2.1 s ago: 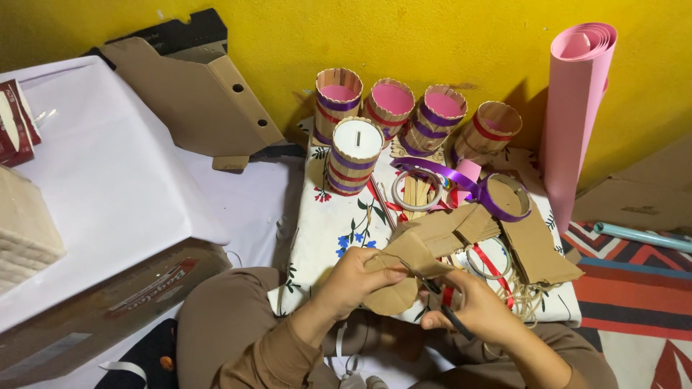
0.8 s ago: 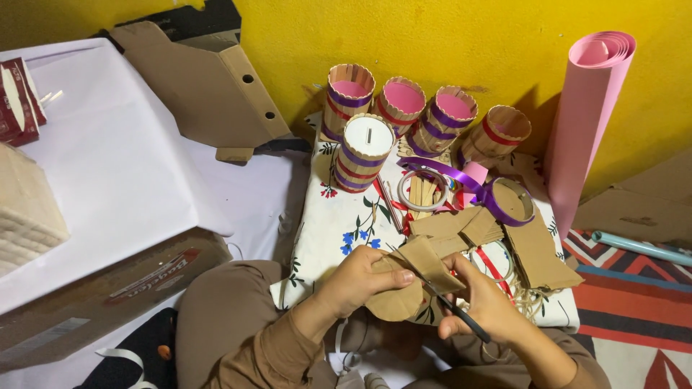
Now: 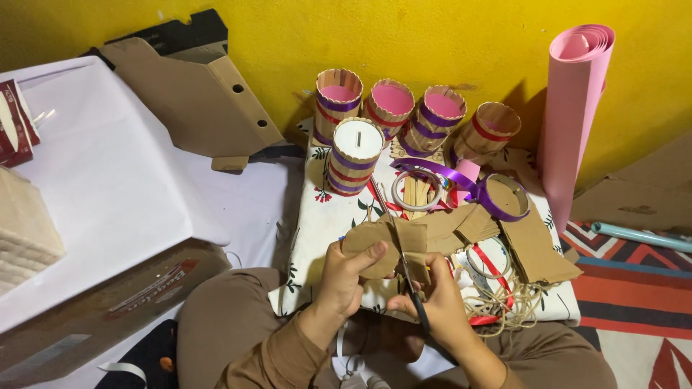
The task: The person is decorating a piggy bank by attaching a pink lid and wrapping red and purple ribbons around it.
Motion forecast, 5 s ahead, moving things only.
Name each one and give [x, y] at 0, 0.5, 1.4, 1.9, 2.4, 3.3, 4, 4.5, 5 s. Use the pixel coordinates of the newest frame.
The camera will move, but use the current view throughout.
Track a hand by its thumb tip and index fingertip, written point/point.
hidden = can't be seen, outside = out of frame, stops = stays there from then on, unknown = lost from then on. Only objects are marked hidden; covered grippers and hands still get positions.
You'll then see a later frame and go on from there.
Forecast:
black-handled scissors: [408, 277] [411, 281] [419, 284] [422, 290] [414, 282] [415, 279] [417, 282] [418, 286] [462, 256]
round cardboard disc: [371, 250] [375, 261] [379, 271] [375, 274] [376, 270] [380, 270] [380, 268] [382, 273] [377, 251]
cardboard offcut with red print: [412, 240] [418, 250] [423, 260] [422, 264] [422, 263] [427, 265] [430, 265] [432, 268] [452, 208]
left hand: [386, 244]/[372, 257] [394, 253]/[392, 250] [398, 267]/[397, 262] [396, 273]/[394, 268] [395, 272]/[395, 262] [400, 274]/[401, 264] [399, 274]/[400, 265] [399, 280]/[401, 268] [382, 233]/[389, 237]
right hand: [389, 303]/[411, 266] [404, 308]/[399, 259] [420, 322]/[418, 268] [419, 325]/[430, 282] [412, 318]/[413, 257] [413, 313]/[414, 256] [409, 311]/[411, 261] [414, 315]/[411, 261] [444, 264]/[471, 237]

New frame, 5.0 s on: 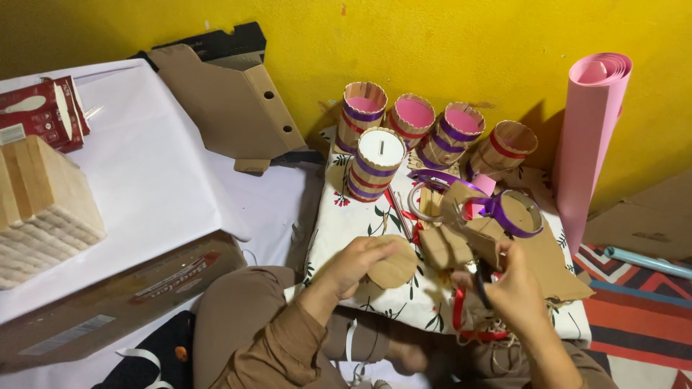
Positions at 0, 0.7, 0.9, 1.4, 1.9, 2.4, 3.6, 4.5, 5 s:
wooden-stick piggy bank with white slotted top: [375, 165] [375, 165] [375, 165] [362, 157] [397, 207] [385, 204] [369, 210] [374, 205] [375, 209]
black-handled scissors: [476, 272] [483, 239] [479, 239] [467, 239] stops
round cardboard disc: [390, 261] [383, 233] [381, 231] [372, 224] hidden hidden hidden hidden hidden
cardboard offcut with red print: [467, 225] [471, 214] [467, 209] stops
left hand: [397, 244]/[403, 249] [382, 234]/[364, 212] [378, 234]/[363, 216] [362, 224]/[348, 201] [358, 230]/[353, 207] [362, 245]/[356, 208] [394, 254]/[358, 197] [397, 253]/[371, 207] [397, 275]/[353, 193]
right hand: [457, 279]/[485, 254] [485, 249]/[485, 215] [448, 235]/[452, 211] [352, 175]/[414, 118] [388, 225]/[458, 168] [380, 227]/[446, 163] [415, 239]/[417, 181] [389, 224]/[442, 143] [385, 227]/[434, 148]

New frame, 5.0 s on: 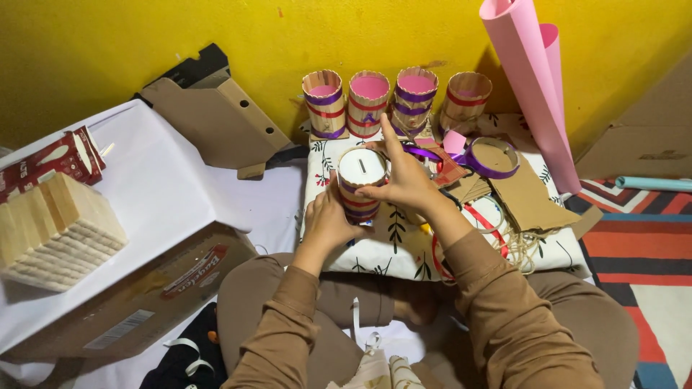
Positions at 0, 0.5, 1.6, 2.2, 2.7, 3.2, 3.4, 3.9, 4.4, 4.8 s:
wooden-stick piggy bank with white slotted top: [361, 185] [357, 179] [360, 179] [358, 193] [359, 186] [360, 171] [361, 168] [359, 161] [355, 160] [342, 152]
left hand: [381, 235]/[331, 173] [372, 216]/[331, 160] [367, 207]/[338, 171] [369, 220]/[332, 184] [366, 218]/[328, 166] [357, 217]/[319, 157] [363, 211]/[322, 156] [360, 204]/[327, 150] [364, 201]/[332, 154] [373, 202]/[343, 159]
right hand: [360, 194]/[386, 114] [356, 196]/[377, 116] [351, 201]/[386, 123] [351, 219]/[385, 151] [353, 216]/[389, 141] [356, 198]/[388, 127] [357, 191]/[388, 121] [358, 189]/[387, 115] [360, 190]/[386, 123] [383, 173]/[396, 139]

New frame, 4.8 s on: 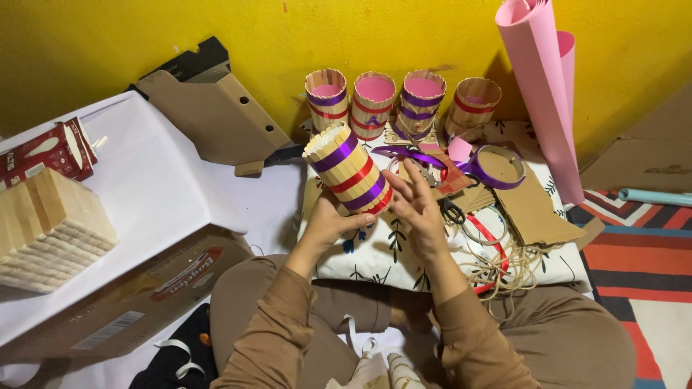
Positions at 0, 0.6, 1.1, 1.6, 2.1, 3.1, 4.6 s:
wooden-stick piggy bank with white slotted top: [348, 171] [340, 178] [365, 195] [367, 195] [373, 185] [391, 201] [375, 203]
left hand: [379, 227]/[348, 176] [353, 222]/[357, 188] [361, 240]/[382, 210] [363, 237]/[378, 209] [357, 218]/[361, 192] [340, 206]/[370, 204] [334, 204]/[364, 199]
right hand: [394, 200]/[407, 159] [359, 232]/[392, 173] [371, 248]/[373, 192] [372, 246]/[379, 193] [366, 240]/[394, 195] [369, 216]/[406, 179] [345, 226]/[388, 190]

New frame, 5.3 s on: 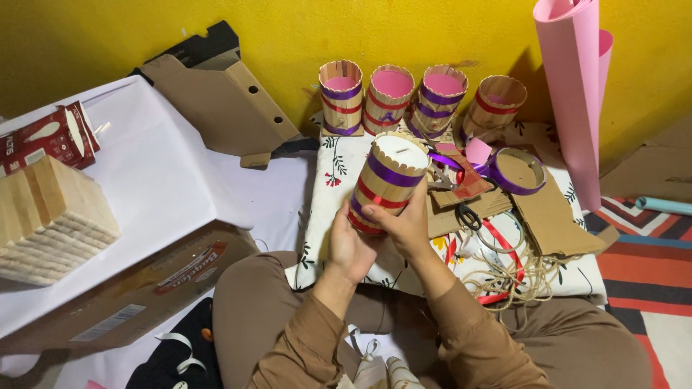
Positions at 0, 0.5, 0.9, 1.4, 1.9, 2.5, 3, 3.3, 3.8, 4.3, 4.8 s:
wooden-stick piggy bank with white slotted top: [387, 184] [409, 180] [396, 194] [381, 207] [379, 217] [375, 209] [370, 210] [372, 208] [377, 203] [356, 218] [363, 232]
left hand: [346, 195]/[379, 184] [374, 229]/[358, 198] [400, 246]/[374, 181] [391, 250]/[363, 183] [388, 245]/[373, 194] [384, 245]/[366, 195] [380, 246]/[362, 199] [378, 243]/[360, 197] [370, 253]/[325, 179] [322, 176]/[339, 178] [322, 186]/[344, 184]
right hand: [361, 207]/[404, 159] [394, 182]/[432, 150] [395, 183]/[423, 151] [382, 257]/[388, 186] [386, 248]/[377, 205] [385, 248]/[376, 210] [384, 248]/[375, 216] [385, 246]/[375, 215] [395, 243]/[387, 208] [364, 263]/[393, 205] [383, 271]/[390, 229]

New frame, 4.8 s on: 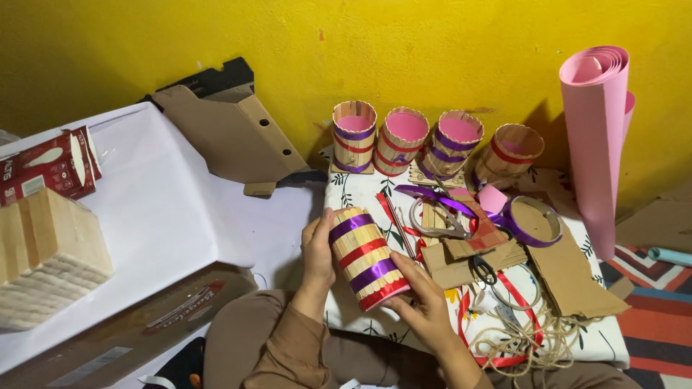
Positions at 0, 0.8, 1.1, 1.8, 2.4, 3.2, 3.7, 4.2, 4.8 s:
wooden-stick piggy bank with white slotted top: [367, 259] [359, 252] [358, 254] [359, 257] [352, 279] [358, 265] [360, 264] [369, 242] [397, 222]
left hand: [327, 211]/[349, 210] [319, 214]/[345, 217] [320, 217]/[345, 220] [325, 217]/[347, 218] [311, 218]/[328, 204] [353, 231]/[361, 218] [352, 232]/[364, 217] [365, 214]/[347, 175] [371, 278]/[349, 211]
right hand: [385, 301]/[394, 257] [381, 296]/[393, 275] [384, 294]/[390, 276] [381, 300]/[389, 281] [369, 319]/[371, 278] [372, 307]/[374, 272] [376, 306]/[373, 272] [383, 287]/[397, 222] [381, 257]/[416, 204]

